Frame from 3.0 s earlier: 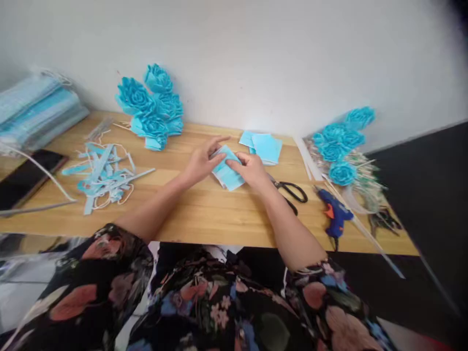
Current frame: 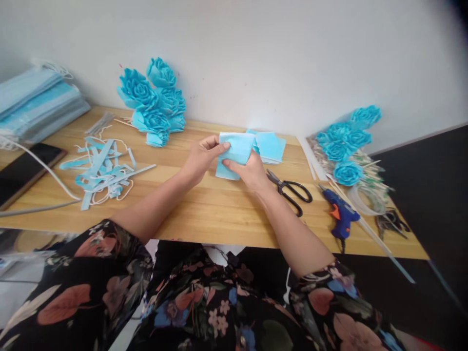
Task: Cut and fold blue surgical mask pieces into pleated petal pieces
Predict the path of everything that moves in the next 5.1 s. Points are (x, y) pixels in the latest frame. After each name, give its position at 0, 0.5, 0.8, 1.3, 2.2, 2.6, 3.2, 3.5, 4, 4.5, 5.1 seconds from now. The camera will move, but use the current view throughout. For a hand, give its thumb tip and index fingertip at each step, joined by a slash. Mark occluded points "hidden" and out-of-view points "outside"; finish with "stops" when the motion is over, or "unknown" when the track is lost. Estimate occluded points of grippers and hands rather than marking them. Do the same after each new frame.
folded blue mask piece: (234, 154) (220, 147) (218, 148) (229, 159) (240, 162) (234, 172) (231, 149) (219, 146) (223, 153) (226, 162) (240, 154)
left hand: (232, 144)/(223, 151) (212, 129)/(211, 141) (212, 129)/(207, 141) (230, 143)/(224, 148) (237, 156)/(223, 165) (241, 161)/(240, 155) (229, 139)/(227, 148) (212, 129)/(214, 141) (218, 135)/(211, 148) (229, 145)/(222, 156) (234, 154)/(224, 160)
right hand: (224, 159)/(228, 148) (212, 171)/(221, 177) (206, 177)/(212, 184) (236, 146)/(235, 156) (261, 134)/(258, 148) (241, 148)/(242, 155) (224, 159)/(228, 159) (213, 169)/(228, 176) (225, 154)/(229, 169) (244, 142)/(240, 138) (262, 133)/(259, 146)

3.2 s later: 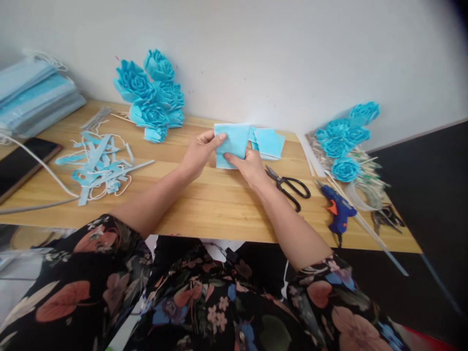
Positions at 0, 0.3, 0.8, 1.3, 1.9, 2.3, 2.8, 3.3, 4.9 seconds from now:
folded blue mask piece: (231, 144) (219, 141) (223, 148) (226, 157) (240, 150) (242, 151) (229, 168) (228, 148) (216, 141)
left hand: (228, 134)/(226, 143) (211, 124)/(213, 136) (218, 129)/(210, 143) (228, 140)/(221, 151) (233, 150)/(223, 156) (234, 151)/(224, 157) (239, 155)/(234, 154) (229, 137)/(225, 141) (211, 124)/(206, 137)
right hand: (224, 154)/(228, 155) (212, 165)/(228, 172) (225, 149)/(229, 164) (244, 137)/(239, 133) (262, 128)/(259, 141) (263, 127)/(259, 140) (235, 146)/(232, 151) (224, 155)/(225, 143) (225, 150)/(224, 163)

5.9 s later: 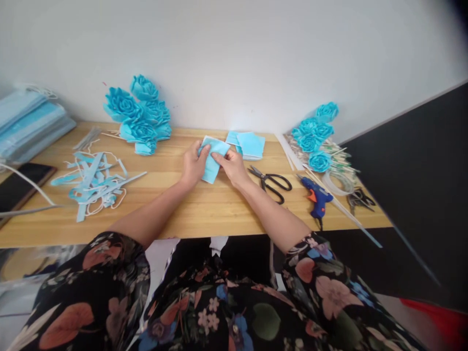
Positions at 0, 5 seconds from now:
right hand: (212, 153)/(215, 156) (220, 148)/(222, 153)

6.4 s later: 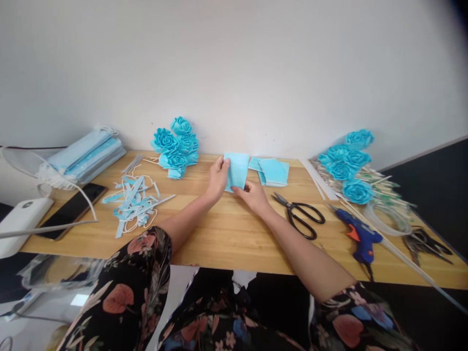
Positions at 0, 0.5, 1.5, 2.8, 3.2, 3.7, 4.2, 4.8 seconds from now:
folded blue mask piece: (236, 171) (240, 180) (255, 180) (247, 178) (241, 170) (237, 174) (232, 173) (242, 180)
left hand: (228, 159)/(225, 168) (236, 166)/(234, 172) (247, 180)/(237, 186) (246, 167)/(240, 173) (234, 158)/(228, 167) (231, 162)/(226, 171) (228, 157)/(224, 169) (236, 167)/(235, 174)
right hand: (233, 187)/(239, 192) (258, 167)/(250, 172) (271, 162)/(268, 169) (252, 170)/(255, 159) (234, 184)/(242, 191) (225, 193)/(232, 201) (231, 189)/(234, 194) (255, 167)/(246, 169)

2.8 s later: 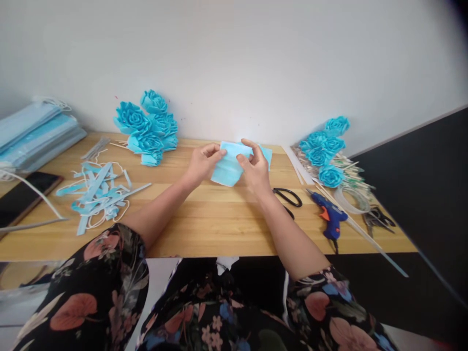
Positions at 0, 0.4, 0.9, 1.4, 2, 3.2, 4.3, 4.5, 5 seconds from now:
folded blue mask piece: (230, 164) (224, 155) (220, 160) (214, 158) (224, 166) (237, 167) (220, 153) (214, 157) (211, 157)
left hand: (229, 152)/(222, 159) (216, 141)/(210, 152) (213, 146)/(208, 157) (209, 140)/(205, 154) (219, 152)/(217, 160) (238, 165)/(228, 168) (215, 141)/(217, 146) (209, 139)/(208, 151) (208, 140)/(203, 154)
right hand: (235, 155)/(238, 144) (217, 171)/(225, 178) (207, 181)/(215, 188) (213, 176)/(217, 182) (238, 152)/(229, 155) (250, 147)/(246, 154) (218, 172)/(225, 180) (211, 177)/(217, 185) (220, 172)/(213, 171)

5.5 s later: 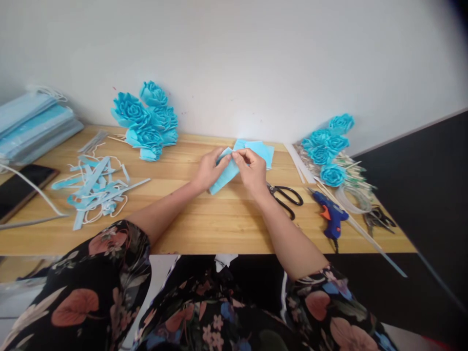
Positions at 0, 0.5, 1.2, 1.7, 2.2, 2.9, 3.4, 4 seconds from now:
folded blue mask piece: (225, 172) (218, 156) (216, 147) (213, 152) (212, 153) (226, 164) (229, 169) (218, 158)
left hand: (233, 155)/(224, 162) (224, 145)/(220, 150) (211, 132)/(214, 136) (215, 137)/(212, 143) (216, 139)/(211, 146) (226, 149)/(224, 151) (236, 157)/(233, 157) (221, 145)/(214, 148)
right hand: (234, 153)/(232, 160) (227, 155)/(227, 148) (221, 165)/(222, 166) (215, 172)/(215, 171) (228, 159)/(220, 157) (240, 149)/(237, 165) (243, 147)/(247, 166) (217, 161)/(226, 178)

